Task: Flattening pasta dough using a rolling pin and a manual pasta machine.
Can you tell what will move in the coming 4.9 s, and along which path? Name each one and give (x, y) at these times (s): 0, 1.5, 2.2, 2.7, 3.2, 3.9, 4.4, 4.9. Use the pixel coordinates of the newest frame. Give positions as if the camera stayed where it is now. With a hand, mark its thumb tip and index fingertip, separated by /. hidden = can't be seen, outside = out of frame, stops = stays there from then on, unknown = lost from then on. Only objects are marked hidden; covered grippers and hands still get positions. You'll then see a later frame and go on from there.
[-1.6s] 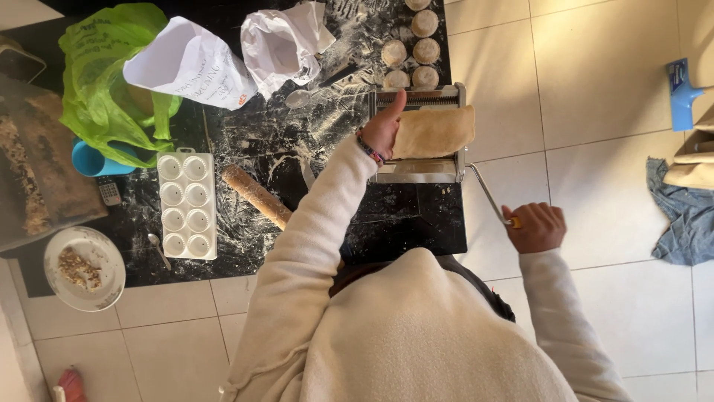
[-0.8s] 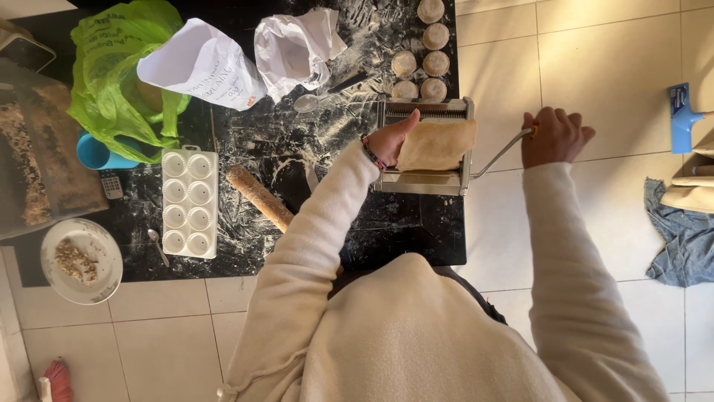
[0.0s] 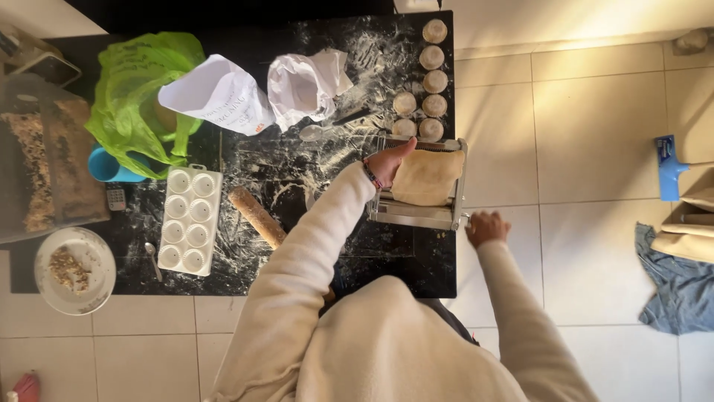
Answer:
sheet of pasta dough: (427, 176) (421, 167) (421, 176) (419, 180) (417, 185) (419, 187) (419, 191) (420, 193)
pasta machine crank with orange grip: (470, 219) (486, 169) (481, 278) (509, 193) (483, 176) (479, 278) (507, 186) (468, 209)
left hand: (412, 139)/(430, 160) (409, 133)/(423, 143) (416, 143)/(425, 150) (419, 148)/(425, 153) (421, 161)/(407, 154) (423, 168)/(398, 164) (421, 175)/(399, 169) (416, 189)/(402, 174)
right hand: (467, 224)/(472, 225) (494, 164)/(493, 172) (482, 277)/(488, 284) (527, 176)/(524, 193) (487, 170)/(492, 174) (478, 283)/(487, 287) (513, 172)/(519, 182) (474, 206)/(474, 208)

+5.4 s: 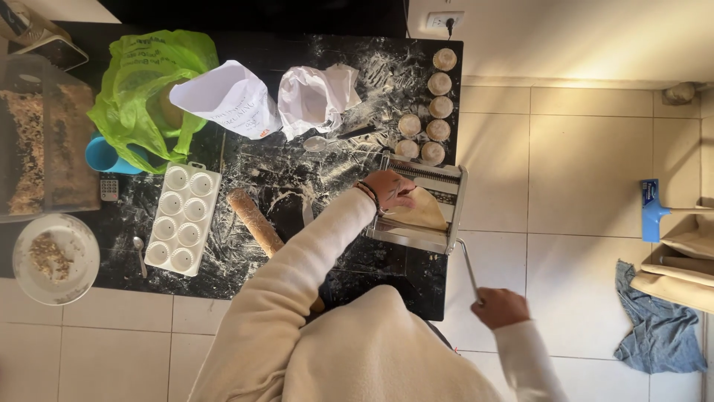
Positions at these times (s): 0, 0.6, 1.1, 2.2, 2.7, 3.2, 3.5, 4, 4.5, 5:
sheet of pasta dough: (421, 210) (421, 208) (418, 208) (416, 214) (420, 213) (416, 215) (416, 218) (414, 219) (411, 215) (407, 232)
pasta machine crank with orange grip: (477, 297) (498, 186) (465, 249) (491, 189) (467, 208) (473, 288) (497, 239) (474, 199) (469, 286) (493, 185)
left hand: (415, 207)/(402, 192) (414, 211)/(401, 196) (367, 197)/(367, 196) (401, 242)/(400, 230) (395, 225)/(401, 218) (399, 225)/(395, 213) (402, 228)/(403, 216) (381, 212)/(393, 211) (400, 225)/(400, 219) (401, 233)/(403, 229)
right hand: (477, 302)/(482, 305) (495, 182)/(504, 187) (462, 254)/(465, 250) (502, 172)/(509, 182) (470, 215)/(475, 211) (477, 295)/(487, 294) (517, 230)/(522, 236) (482, 196)/(484, 193) (473, 294)/(477, 290) (501, 181)/(502, 174)

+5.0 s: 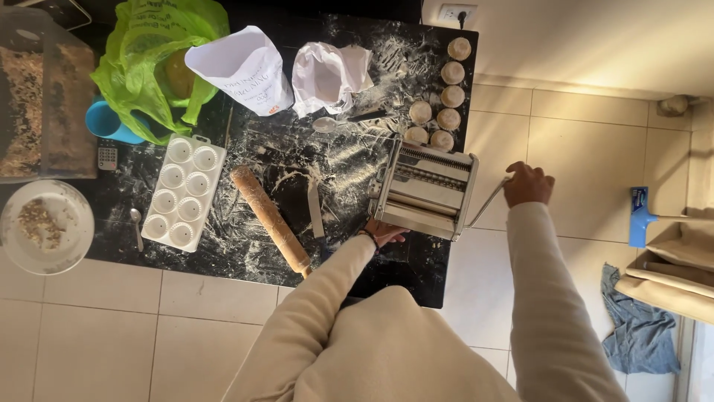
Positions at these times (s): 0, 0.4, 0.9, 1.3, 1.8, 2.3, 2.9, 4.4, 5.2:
sheet of pasta dough: (412, 225) (409, 239) (401, 258) (428, 241) (433, 178) (433, 169) (426, 178) (439, 178) (436, 187)
left hand: (406, 226)/(408, 223) (403, 250)/(391, 239) (409, 284)/(404, 275) (435, 253)/(441, 247) (442, 151)/(444, 155) (450, 134)/(451, 135) (444, 145)/(448, 145) (435, 190)/(434, 189) (433, 120)/(445, 124)
right hand: (509, 178)/(510, 172) (471, 252)/(489, 237) (404, 277)/(417, 246) (407, 267)/(406, 244) (426, 207)/(433, 199) (429, 209)/(432, 205) (428, 226)/(423, 215) (447, 186)/(435, 174) (451, 186)/(447, 176)

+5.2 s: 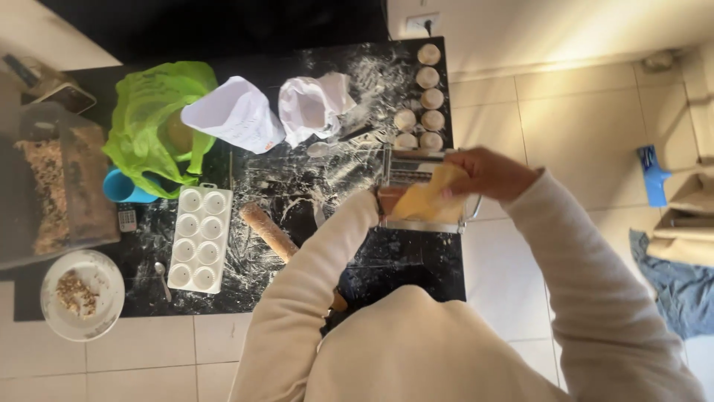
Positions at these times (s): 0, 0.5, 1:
sheet of pasta dough: (431, 197) (435, 173) (436, 180)
left hand: (416, 134)/(430, 134) (422, 162)/(441, 166) (426, 147)/(448, 155)
right hand: (444, 194)/(439, 185) (438, 134)/(432, 126) (468, 119)/(461, 113)

